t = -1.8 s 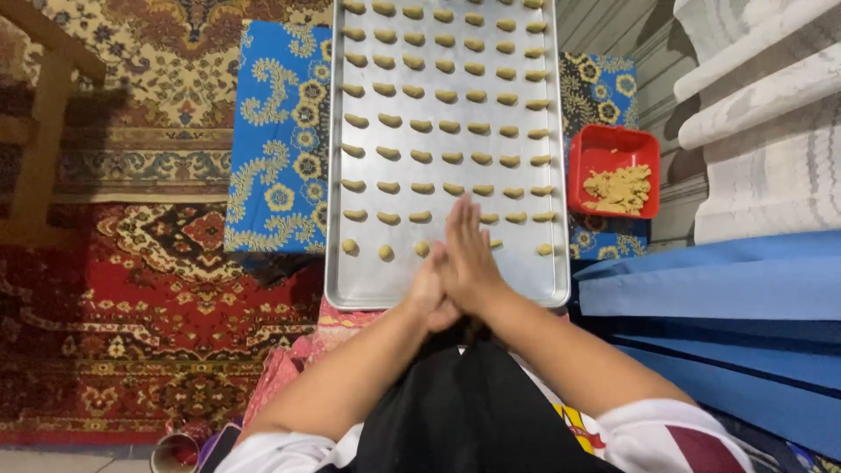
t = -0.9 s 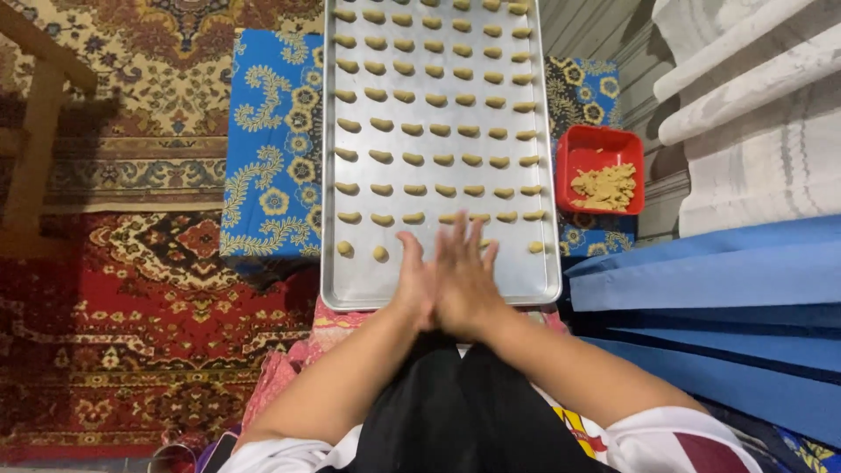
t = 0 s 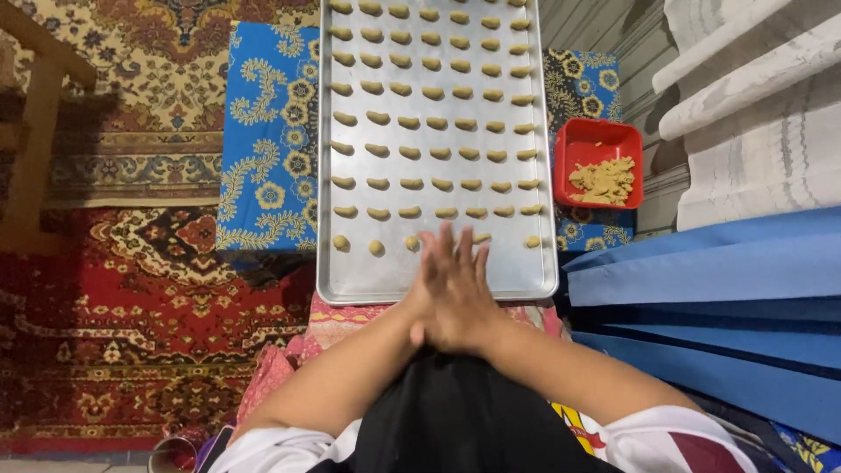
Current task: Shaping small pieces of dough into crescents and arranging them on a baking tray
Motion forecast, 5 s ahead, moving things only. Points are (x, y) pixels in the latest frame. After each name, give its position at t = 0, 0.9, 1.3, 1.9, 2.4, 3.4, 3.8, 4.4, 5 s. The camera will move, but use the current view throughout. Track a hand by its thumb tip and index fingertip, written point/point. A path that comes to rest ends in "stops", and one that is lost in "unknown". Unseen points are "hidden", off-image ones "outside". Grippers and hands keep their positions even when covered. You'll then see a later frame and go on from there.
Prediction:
left hand: (414, 278)/(449, 225) (415, 241)/(478, 251) (417, 227)/(484, 236) (408, 212)/(488, 221) (407, 224)/(478, 233) (400, 224)/(469, 235) (403, 217)/(454, 227) (396, 221)/(466, 200) (394, 230)/(463, 214)
right hand: (419, 306)/(447, 228) (445, 296)/(439, 291) (445, 266)/(438, 216) (431, 283)/(451, 209) (408, 300)/(435, 228) (424, 291)/(441, 216) (398, 324)/(423, 230) (420, 287)/(449, 219) (421, 264)/(459, 199)

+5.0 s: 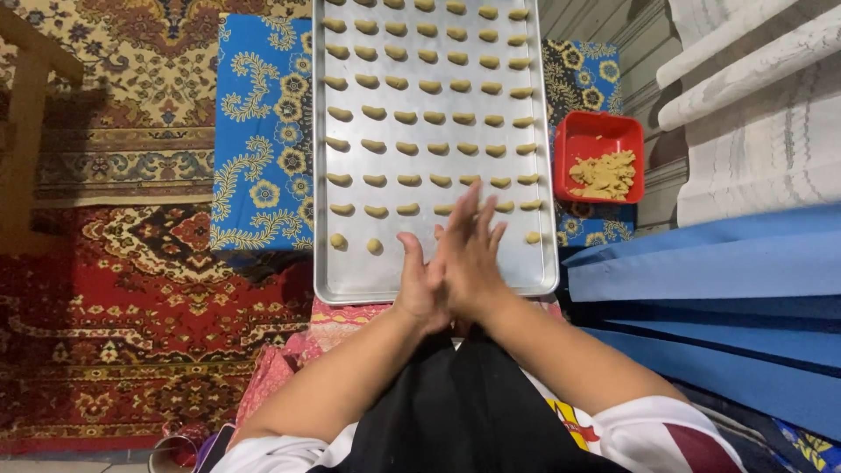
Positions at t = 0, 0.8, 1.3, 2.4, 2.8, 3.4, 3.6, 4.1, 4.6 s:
small yellow dough piece: hidden (442, 275) (451, 293) (509, 238) stops
small yellow dough piece: (532, 236) (532, 236) (532, 236) hidden hidden (494, 237) (441, 271) hidden hidden
left hand: (394, 229)/(464, 211) (391, 231)/(458, 229) (429, 228)/(448, 243) (431, 232)/(445, 241) (437, 233)/(444, 240) (437, 226)/(460, 236) (427, 217)/(473, 228) (401, 207)/(485, 212) (391, 213)/(476, 214)
right hand: (421, 262)/(460, 195) (437, 283)/(439, 268) (443, 297)/(440, 288) (509, 244)/(509, 235) (505, 244)/(506, 234) (491, 247)/(495, 229) (435, 274)/(437, 258) (418, 282)/(443, 203) (430, 269)/(456, 199)

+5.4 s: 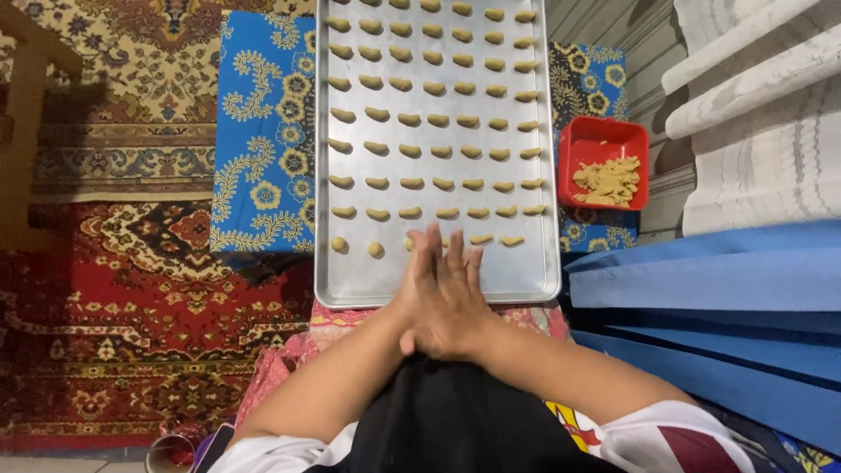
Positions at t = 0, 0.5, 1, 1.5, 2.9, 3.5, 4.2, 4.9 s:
left hand: (401, 294)/(451, 218) (401, 227)/(474, 254) (405, 242)/(462, 254) (414, 225)/(460, 232) (425, 237)/(471, 239) (406, 308)/(439, 232) (411, 233)/(476, 232) (414, 241)/(458, 248)
right hand: (408, 295)/(449, 215) (436, 288)/(451, 214) (445, 293)/(436, 293) (410, 307)/(413, 241) (424, 288)/(443, 232) (422, 294)/(438, 225) (400, 312)/(429, 227) (446, 281)/(445, 278)

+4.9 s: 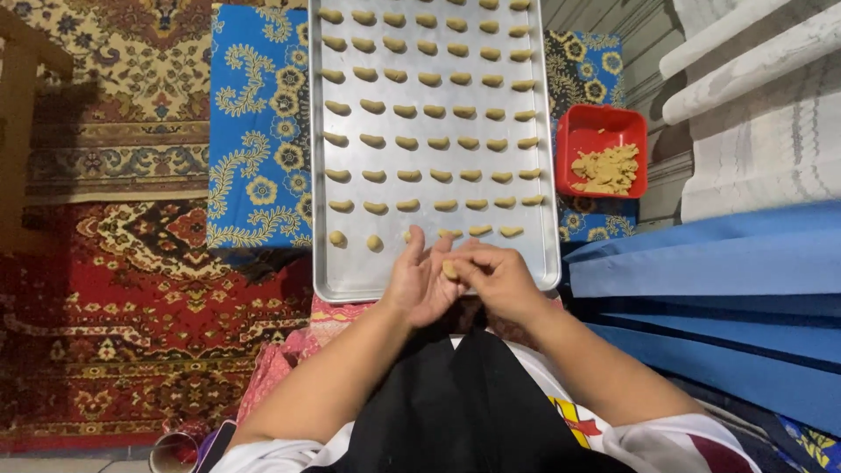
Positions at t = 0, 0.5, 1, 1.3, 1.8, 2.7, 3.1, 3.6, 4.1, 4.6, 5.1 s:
left hand: (412, 232)/(456, 238) (426, 241)/(470, 248) (401, 222)/(466, 230) (404, 231)/(473, 217) (408, 252)/(458, 236) (392, 220)/(473, 227) (397, 222)/(480, 235) (401, 220)/(495, 231) (396, 217)/(462, 213) (393, 221)/(486, 229) (397, 228)/(484, 234)
right hand: (444, 270)/(443, 267) (438, 295)/(441, 294) (422, 316)/(431, 232) (415, 323)/(422, 233) (423, 264)/(468, 192) (430, 297)/(450, 217) (434, 277)/(462, 205) (412, 288)/(450, 210) (414, 304)/(441, 216) (432, 283)/(446, 209) (416, 294)/(440, 217)

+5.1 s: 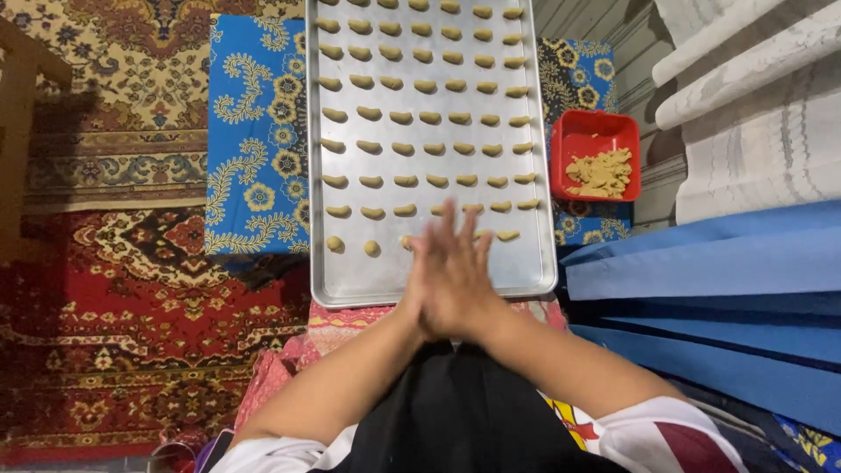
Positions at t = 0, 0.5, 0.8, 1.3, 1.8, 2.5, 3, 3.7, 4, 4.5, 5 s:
small yellow dough piece: hidden hidden hidden hidden hidden (446, 277) (455, 304) (525, 232) (523, 232) (528, 234) (532, 235)
left hand: (391, 231)/(478, 236) (391, 223)/(470, 229) (407, 316)/(438, 226) (394, 239)/(458, 212) (393, 236)/(468, 214) (394, 237)/(451, 235) (447, 236)/(459, 259) (412, 223)/(409, 228) (408, 226)/(397, 227) (422, 257)/(414, 234) (428, 256)/(428, 233)
right hand: (411, 297)/(434, 220) (409, 321)/(430, 234) (408, 291)/(448, 209) (424, 279)/(465, 197) (426, 277)/(454, 203) (442, 285)/(441, 269) (450, 298)/(451, 297) (526, 231)/(526, 235) (525, 232)/(524, 231) (494, 242)/(496, 234) (465, 245)/(465, 235)

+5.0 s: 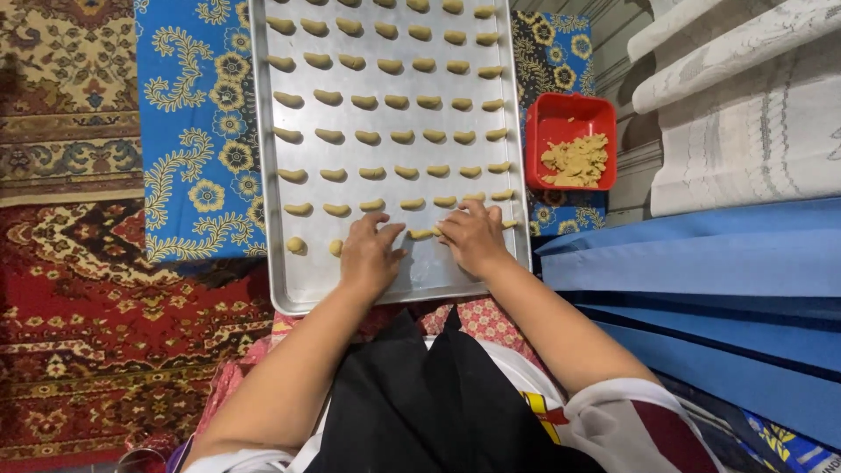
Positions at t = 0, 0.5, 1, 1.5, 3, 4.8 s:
left hand: (400, 253)/(400, 229) (407, 246)/(408, 236) (407, 249)/(411, 237) (409, 249)/(411, 231) (305, 211)/(344, 202) (289, 220)/(373, 202)
right hand: (439, 240)/(440, 229) (495, 233)/(500, 228) (479, 245)/(481, 222) (460, 247)/(462, 224) (312, 233)/(327, 179) (334, 289)/(356, 206)

